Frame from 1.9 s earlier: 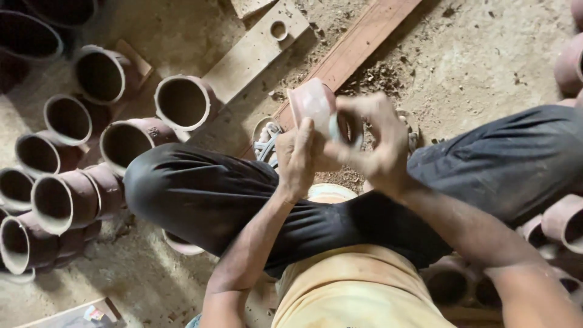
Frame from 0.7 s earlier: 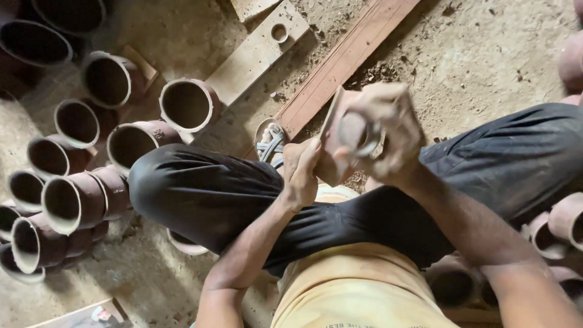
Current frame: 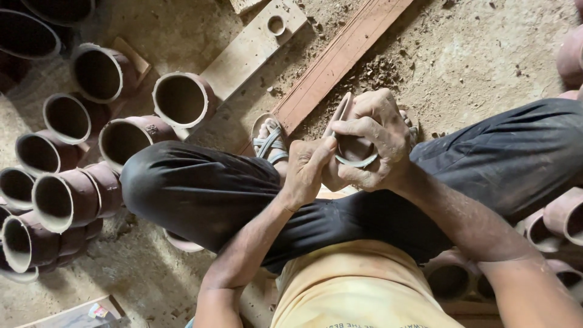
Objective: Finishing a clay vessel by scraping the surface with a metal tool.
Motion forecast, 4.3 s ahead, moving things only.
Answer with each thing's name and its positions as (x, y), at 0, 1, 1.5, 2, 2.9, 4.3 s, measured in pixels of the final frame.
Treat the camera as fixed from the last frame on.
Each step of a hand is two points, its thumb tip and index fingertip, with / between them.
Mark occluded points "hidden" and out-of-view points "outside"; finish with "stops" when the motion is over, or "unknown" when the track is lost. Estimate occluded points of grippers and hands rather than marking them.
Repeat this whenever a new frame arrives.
reddish clay pot: (346, 138) (347, 140) (347, 140) (352, 140) (341, 138) (306, 117)
metal ring scraper: (355, 147) (360, 148) (356, 150) (398, 127) (356, 161) (344, 150)
left hand: (327, 141)/(333, 168) (329, 140)/(335, 172) (326, 139)/(335, 166) (323, 139)/(327, 172) (312, 132)/(325, 160) (272, 108)/(291, 97)
right hand: (331, 163)/(334, 123) (334, 162)/(340, 127) (334, 158)/(335, 123) (374, 136)/(380, 107) (333, 174)/(342, 136) (320, 177)/(343, 124)

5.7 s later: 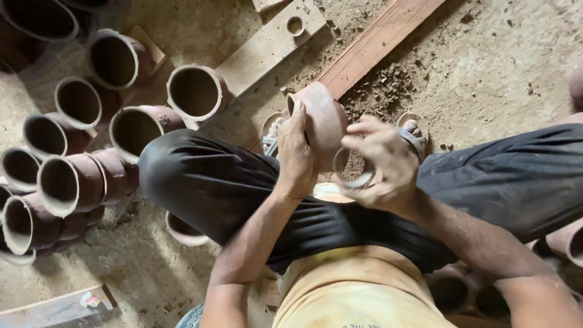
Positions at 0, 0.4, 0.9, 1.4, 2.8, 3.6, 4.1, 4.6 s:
reddish clay pot: (321, 120) (325, 117) (339, 126) (347, 145) (361, 140) (325, 115) (317, 112) (323, 125)
metal ring scraper: (353, 166) (347, 141) (383, 120) (378, 145) (391, 83) (351, 167) (372, 153) (365, 138)
left hand: (294, 104)/(320, 105) (310, 112)/(320, 140) (308, 122)/(312, 135) (324, 116)/(349, 117) (357, 156)/(359, 172) (277, 95)/(310, 82) (271, 100)/(305, 87) (291, 104)/(321, 95)
right hand: (334, 174)/(349, 140) (330, 162)/(346, 116) (372, 139)/(385, 95) (355, 159)/(367, 117) (390, 87)/(377, 65) (331, 185)/(347, 150) (343, 178)/(374, 129) (352, 164)/(374, 113)

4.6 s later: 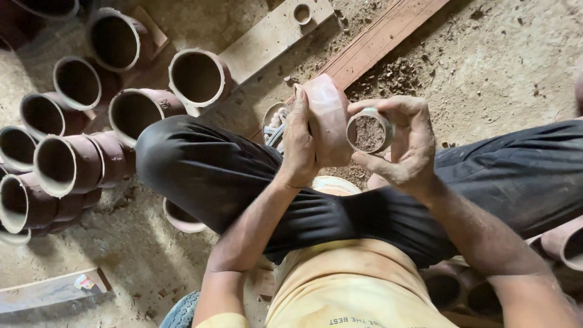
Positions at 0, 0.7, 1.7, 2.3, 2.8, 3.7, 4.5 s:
reddish clay pot: (326, 118) (325, 117) (327, 115) (341, 105) (342, 110) (335, 103) (342, 106)
metal ring scraper: (369, 132) (349, 140) (374, 86) (391, 146) (374, 155) (385, 130) (367, 150)
left hand: (296, 95)/(326, 88) (304, 116)/(322, 125) (339, 118)/(335, 101) (300, 96)/(322, 83) (301, 105)/(329, 90) (311, 112)/(316, 89) (311, 117)/(331, 90)
right hand: (354, 158)/(380, 108) (336, 158)/(347, 116) (387, 84)/(369, 84) (374, 158)/(391, 124) (346, 165)/(375, 129) (382, 141)/(383, 108) (340, 158)/(368, 126)

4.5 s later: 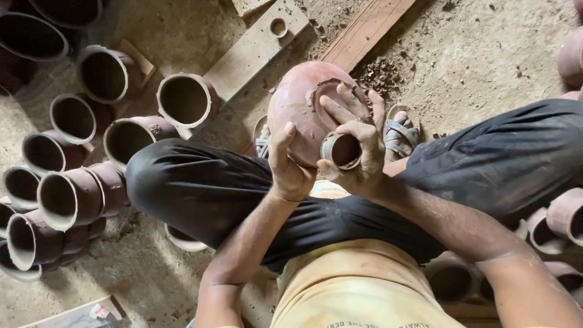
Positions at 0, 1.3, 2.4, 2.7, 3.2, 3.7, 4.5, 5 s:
reddish clay pot: (315, 111) (313, 116) (342, 129) (329, 115) (323, 114) (316, 117) (336, 131) (316, 115)
metal ring scraper: (342, 151) (346, 151) (374, 88) (378, 103) (353, 160) (355, 146) (360, 95) (356, 155)
left hand: (286, 126)/(305, 97) (299, 137)/(306, 105) (366, 190)/(360, 169) (290, 115)/(295, 87) (274, 112)/(302, 93) (299, 137)/(302, 106) (375, 186)/(361, 161) (269, 117)/(292, 97)
right hand: (317, 162)/(340, 128) (328, 164)/(346, 133) (396, 75)/(341, 73) (386, 98)/(379, 86) (325, 172)/(351, 140) (336, 156)/(352, 127) (381, 83)/(329, 98) (330, 171)/(353, 133)

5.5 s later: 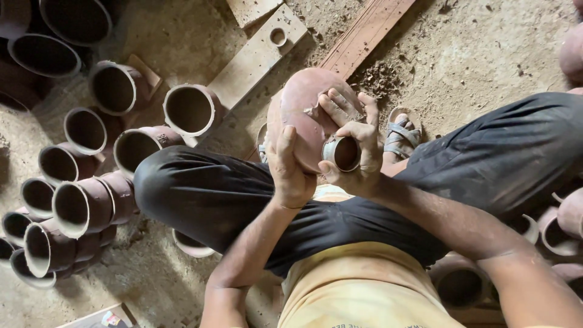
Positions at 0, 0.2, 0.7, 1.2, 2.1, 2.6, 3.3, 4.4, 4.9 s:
metal ring scraper: (342, 153) (342, 151) (350, 132) (345, 141) (335, 155) (339, 140) (339, 155) (352, 156) (348, 150)
left hand: (289, 130)/(295, 101) (294, 135)/(296, 107) (321, 143)/(326, 131) (333, 144)/(330, 137) (269, 120)/(291, 92) (278, 133)/(289, 101) (277, 129)/(297, 100) (273, 127)/(295, 99) (302, 148)/(304, 115)
right hand: (319, 161)/(339, 132) (320, 157)/(340, 131) (342, 135)/(347, 115) (356, 89)/(347, 94) (311, 171)/(334, 134) (322, 152)/(336, 119) (314, 163)/(337, 134) (329, 162)/(349, 137) (328, 152)/(345, 131)

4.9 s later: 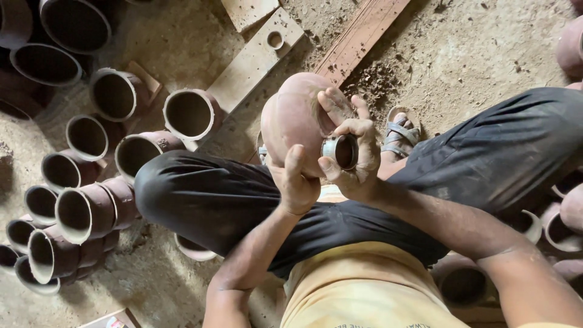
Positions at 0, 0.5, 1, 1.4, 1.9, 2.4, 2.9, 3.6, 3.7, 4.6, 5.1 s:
reddish clay pot: (302, 124) (319, 133) (322, 128) (310, 124) (304, 120) (321, 137) (305, 122) (288, 112) (284, 111) (309, 114) (314, 127)
metal ring scraper: (341, 151) (383, 81) (376, 86) (329, 111) (345, 144) (341, 109) (348, 116) (330, 133) (326, 135) (323, 141) (346, 93)
left hand: (296, 151)/(298, 118) (292, 154)/(296, 116) (289, 150)/(299, 112) (289, 142)/(295, 114) (258, 123)/(279, 101) (274, 135)/(298, 110) (251, 132)/(273, 109) (256, 138)/(268, 110) (263, 141)/(270, 115) (271, 123)/(296, 101) (255, 129)/(287, 107)
right hand: (321, 154)/(338, 132) (363, 84)/(395, 63) (357, 113)/(382, 32) (309, 136)/(331, 89) (335, 157)/(342, 125) (337, 133)/(324, 90) (340, 138)/(339, 93) (311, 157)/(337, 109) (307, 161)/(332, 113) (302, 159)/(323, 111) (335, 116)/(351, 77)

